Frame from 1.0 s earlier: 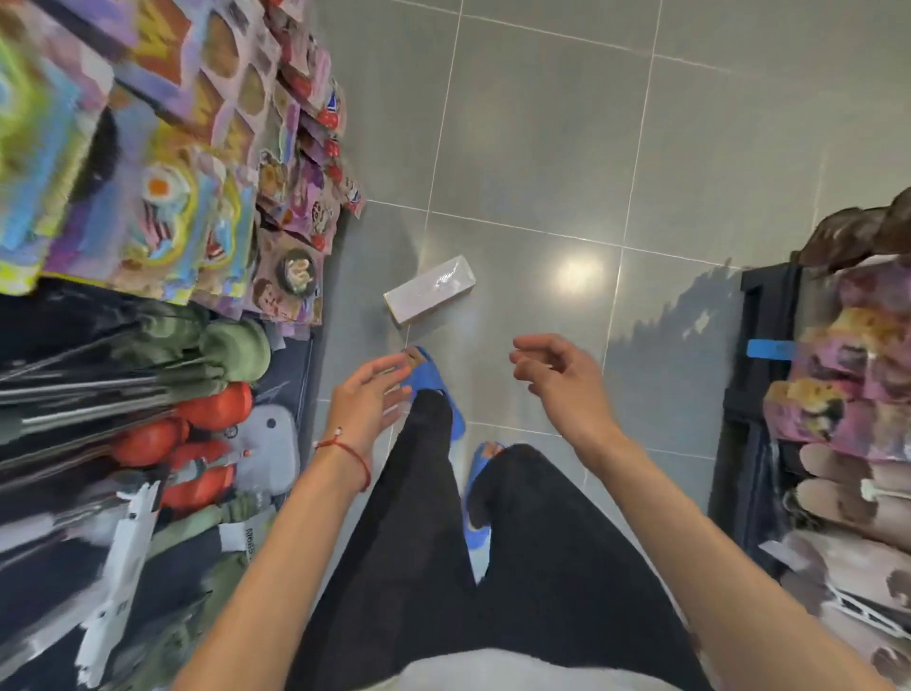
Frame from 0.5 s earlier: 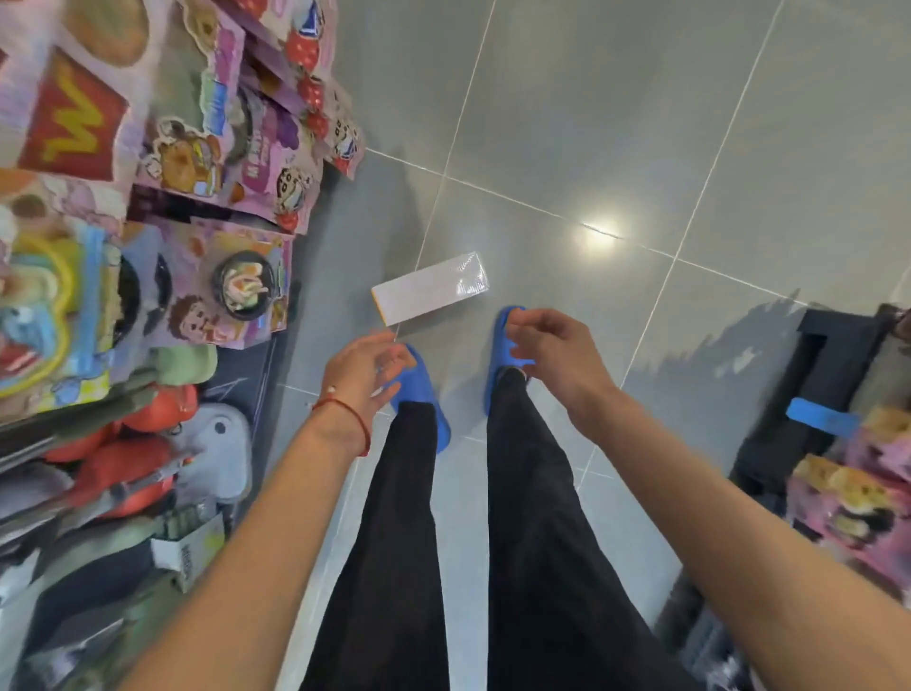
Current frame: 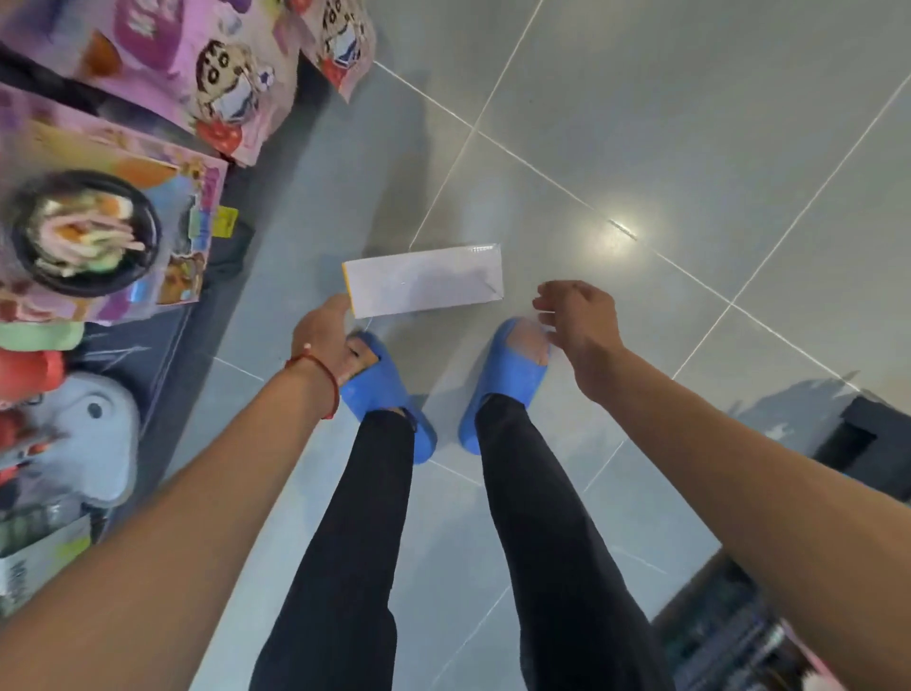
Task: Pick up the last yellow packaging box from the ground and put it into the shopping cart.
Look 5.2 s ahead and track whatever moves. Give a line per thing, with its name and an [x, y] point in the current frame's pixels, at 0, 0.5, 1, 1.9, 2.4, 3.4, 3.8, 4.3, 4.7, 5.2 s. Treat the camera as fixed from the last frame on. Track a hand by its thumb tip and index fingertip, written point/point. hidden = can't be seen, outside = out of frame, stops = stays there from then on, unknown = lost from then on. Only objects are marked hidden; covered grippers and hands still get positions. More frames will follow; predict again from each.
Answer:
yellow and white snack box: [424, 281] [423, 282] [427, 305] hidden hidden hidden hidden outside outside outside
left hand: [349, 304]/[350, 313] [354, 250]/[366, 273] [350, 281]/[366, 289] unknown
right hand: [541, 291]/[534, 293] [488, 235]/[485, 253] [501, 275]/[488, 290] unknown

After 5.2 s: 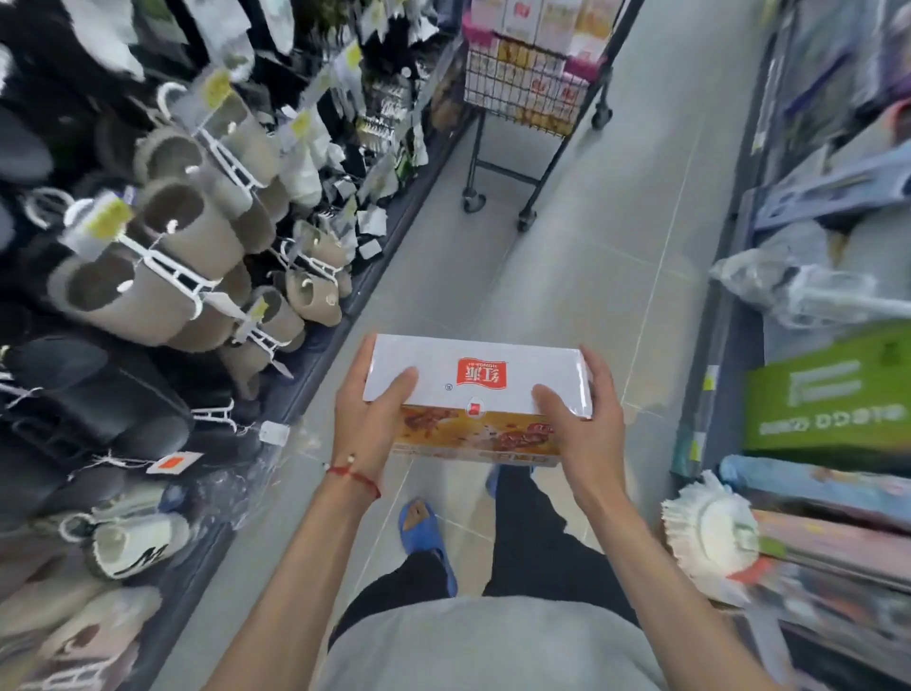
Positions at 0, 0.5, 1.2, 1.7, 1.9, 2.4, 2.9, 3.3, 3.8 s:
yellow and white snack box: [477, 396] [632, 197] outside outside outside outside outside outside outside
left hand: [411, 374]/[386, 334] [563, 197]/[541, 166] outside outside outside outside outside outside [606, 4]/[582, 13]
right hand: [541, 383]/[582, 344] [666, 213]/[700, 187] [690, 5]/outside outside outside outside outside outside outside

